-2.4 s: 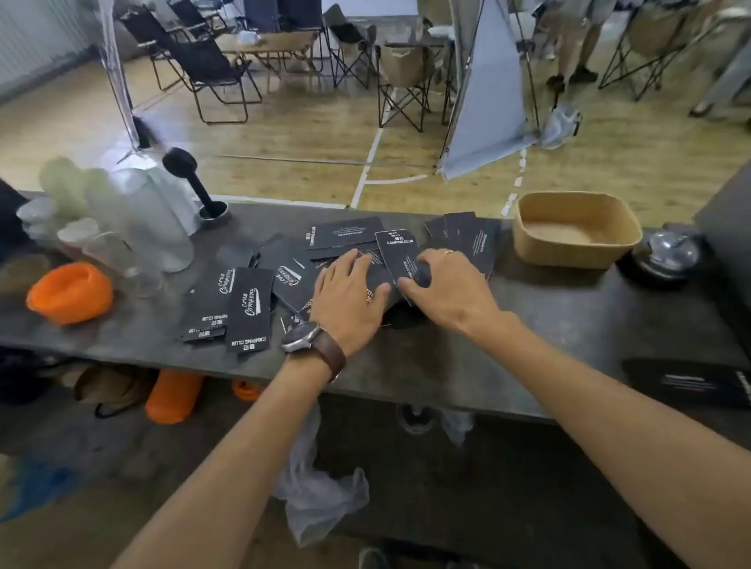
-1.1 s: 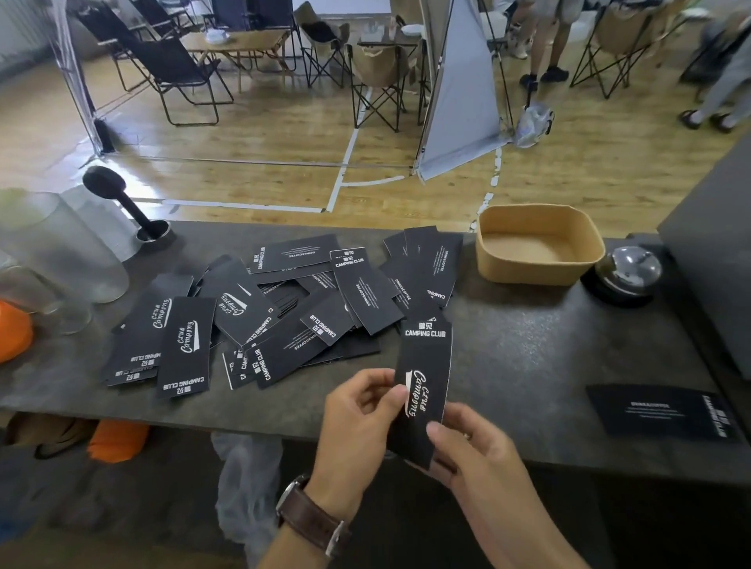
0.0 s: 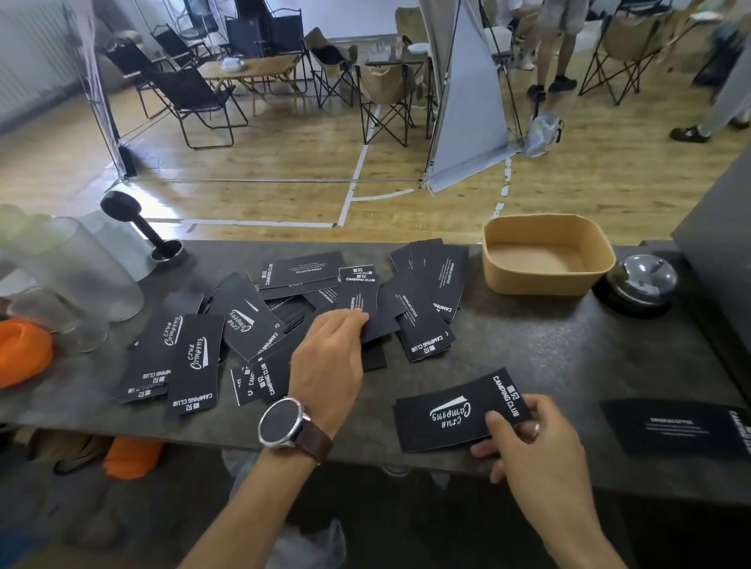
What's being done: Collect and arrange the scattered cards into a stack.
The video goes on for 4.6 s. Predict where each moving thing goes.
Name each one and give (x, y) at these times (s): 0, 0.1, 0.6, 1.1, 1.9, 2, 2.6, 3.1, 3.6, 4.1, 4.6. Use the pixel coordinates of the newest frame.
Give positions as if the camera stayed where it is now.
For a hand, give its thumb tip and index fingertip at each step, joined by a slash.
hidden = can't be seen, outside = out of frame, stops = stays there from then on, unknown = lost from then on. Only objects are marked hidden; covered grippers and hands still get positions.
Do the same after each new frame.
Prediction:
stack of black cards: (458, 412) (459, 413) (461, 410) (437, 388) (447, 390) (446, 388) (454, 385) (468, 380) (425, 405) (435, 386) (477, 426)
black printed card: (373, 314) (356, 312) (343, 377) hidden hidden hidden hidden hidden hidden hidden hidden
black printed card: hidden hidden (338, 332) (338, 332) (374, 315) (378, 313) (379, 316) (355, 351) hidden hidden hidden
left hand: (353, 330)/(364, 318) (328, 340)/(347, 324) (300, 385)/(299, 382) (392, 392)/(390, 388) (378, 334)/(362, 300) (382, 335)/(368, 304) (361, 324)/(362, 325) (308, 335)/(319, 329) (383, 366)/(390, 350) (458, 388)/(432, 334) (405, 348)/(407, 324)
right hand: (490, 412)/(500, 405) (490, 414)/(495, 399) (495, 411)/(493, 391) (482, 390)/(467, 387) (471, 403)/(476, 396) (471, 403)/(475, 391) (476, 399)/(484, 389) (490, 383)/(486, 384) (477, 388)/(452, 432) (430, 410)/(411, 414) (465, 390)/(451, 411)

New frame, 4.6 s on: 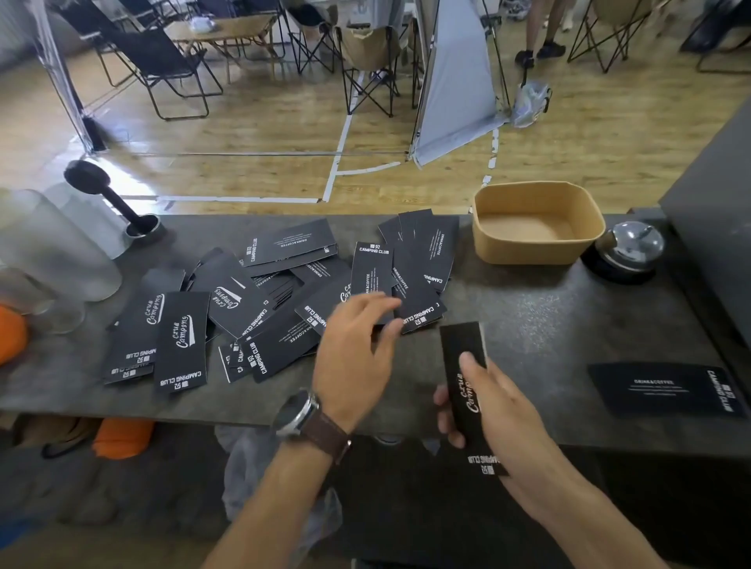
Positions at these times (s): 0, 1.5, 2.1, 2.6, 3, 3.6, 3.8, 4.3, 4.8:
stack of black cards: (469, 393) (455, 429) (484, 415) (500, 402) (487, 409) (474, 386) (471, 393) (472, 392) (463, 394)
black printed card: hidden (411, 292) (421, 297) (417, 288) (468, 353) hidden hidden hidden hidden
left hand: (397, 319)/(398, 295) (446, 337)/(442, 359) (431, 326)/(410, 276) (421, 312)/(424, 306) (464, 396)/(471, 386) (437, 364)/(430, 342) (463, 358)/(445, 302) (458, 343)/(435, 311) (449, 291)/(460, 312)
right hand: (457, 359)/(443, 380) (433, 350)/(403, 431) (468, 354)/(436, 406) (499, 337)/(453, 377) (496, 318)/(429, 348) (481, 313)/(421, 360) (474, 316)/(411, 364) (485, 318)/(418, 364) (480, 318)/(411, 367)

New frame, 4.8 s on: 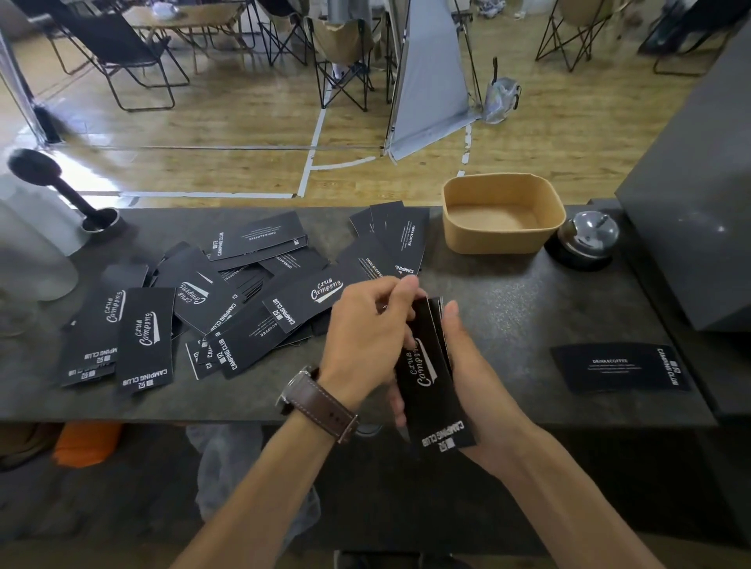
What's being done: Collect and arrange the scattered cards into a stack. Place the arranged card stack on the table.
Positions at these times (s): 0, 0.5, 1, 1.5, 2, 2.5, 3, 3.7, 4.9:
stack of black cards: (431, 378) (420, 336) (426, 341) (423, 339) (422, 337) (420, 340) (543, 347) (635, 367) (638, 367)
left hand: (416, 278)/(427, 299) (364, 300)/(371, 291) (371, 341)/(375, 330) (368, 339)/(372, 328) (389, 333)/(392, 320) (395, 339)/(392, 329) (494, 359)/(499, 345) (606, 390)/(590, 366) (332, 339)/(333, 326)
right hand: (446, 303)/(380, 354) (448, 342)/(433, 327) (461, 353)/(450, 328) (470, 340)/(464, 318) (464, 344)/(452, 334) (456, 353)/(448, 340) (568, 377)/(582, 372) (660, 393)/(665, 366) (386, 293)/(410, 291)

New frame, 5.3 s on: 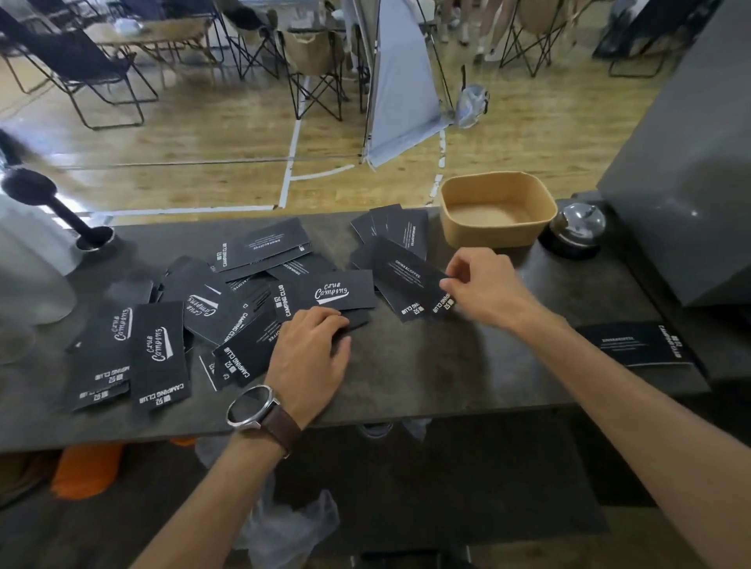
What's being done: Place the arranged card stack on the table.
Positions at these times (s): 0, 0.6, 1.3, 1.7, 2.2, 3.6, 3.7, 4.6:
stack of black cards: (417, 279) (452, 330) (463, 333) (462, 333) (462, 325) (451, 335) (452, 335) (466, 324)
black printed card: (397, 296) (397, 296) (401, 281) (403, 281) (437, 277) hidden hidden hidden
black printed card: hidden hidden hidden hidden (419, 300) (408, 291) (406, 291) (448, 302)
left hand: (345, 339)/(345, 326) (409, 325)/(412, 323) (392, 291)/(390, 231) (401, 285)/(366, 234) (384, 253)/(385, 253) (391, 274)/(370, 256) (400, 277)/(373, 246) (391, 296)/(398, 299)
right hand: (441, 283)/(448, 283) (494, 324)/(499, 321) (509, 327)/(507, 331) (506, 325)/(507, 326) (505, 319)/(503, 319) (485, 331)/(492, 337) (486, 331)/(493, 337) (496, 320)/(513, 301)

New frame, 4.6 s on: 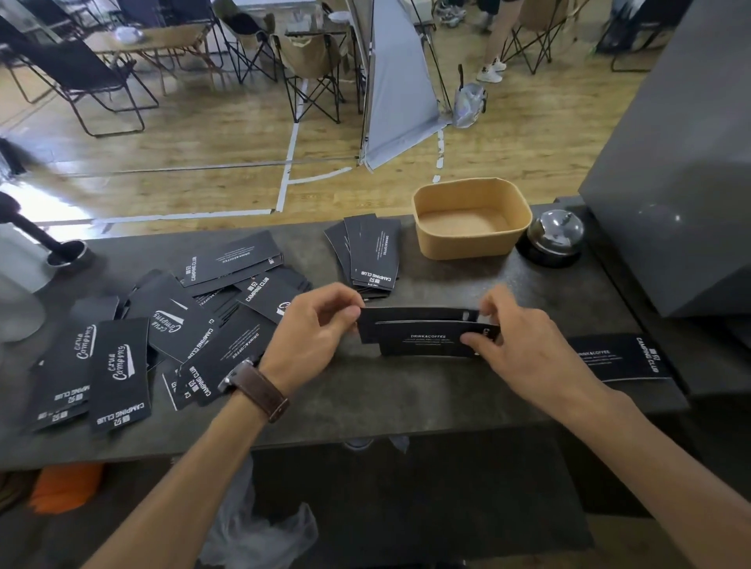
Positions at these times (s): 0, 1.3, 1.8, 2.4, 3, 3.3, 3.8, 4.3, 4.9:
stack of black cards: (432, 339) (413, 352) (412, 351) (413, 349) (418, 350) (415, 349) (416, 350) (431, 343) (413, 346)
black card with white logo: (279, 299) (299, 316) (301, 320) (328, 289) (359, 331) (368, 332) (353, 293) hidden hidden
left hand: (354, 311)/(360, 314) (288, 297)/(273, 276) (285, 306)/(253, 282) (313, 284)/(308, 290) (349, 300)/(347, 294) (350, 299)/(374, 296) (345, 265)/(363, 264) (405, 321)/(409, 329) (408, 351)/(409, 343)
right hand: (462, 335)/(479, 315) (449, 350)/(446, 351) (450, 350)/(449, 352) (452, 347)/(452, 351) (454, 349)/(455, 351) (453, 348)/(454, 351) (453, 346)/(454, 349) (455, 344)/(459, 322) (427, 346)/(440, 345)

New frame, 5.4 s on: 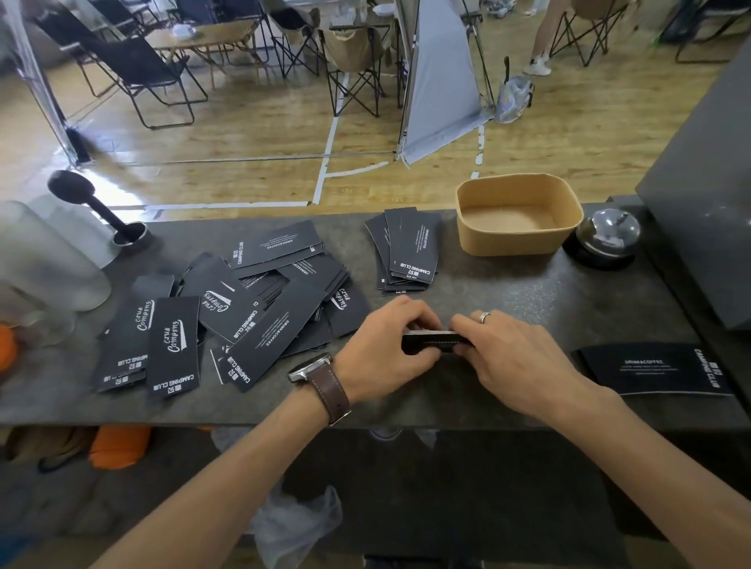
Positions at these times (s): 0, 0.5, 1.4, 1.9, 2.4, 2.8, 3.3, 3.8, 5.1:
stack of black cards: (432, 340) (429, 341) (454, 344) (455, 342) (448, 333) (445, 336) (444, 339) stops
black printed card: (272, 332) (284, 308) (294, 288) (378, 311) hidden hidden hidden hidden hidden
black printed card: hidden hidden hidden hidden (274, 316) (274, 316) (288, 297) (290, 292) hidden
left hand: (436, 349)/(437, 330) (302, 326)/(275, 291) (259, 277)/(258, 290) (325, 316)/(330, 314) (385, 343)/(401, 326) (407, 335)/(400, 336) (303, 302)/(288, 287) (306, 303)/(287, 271) (393, 315)/(376, 347)
right hand: (453, 342)/(456, 337) (451, 344)/(457, 339) (496, 345)/(492, 353) (494, 342)/(483, 329) (486, 335)/(492, 330) (478, 341)/(484, 341) (480, 344)/(482, 345) (481, 345)/(486, 349) (477, 346)/(478, 344)

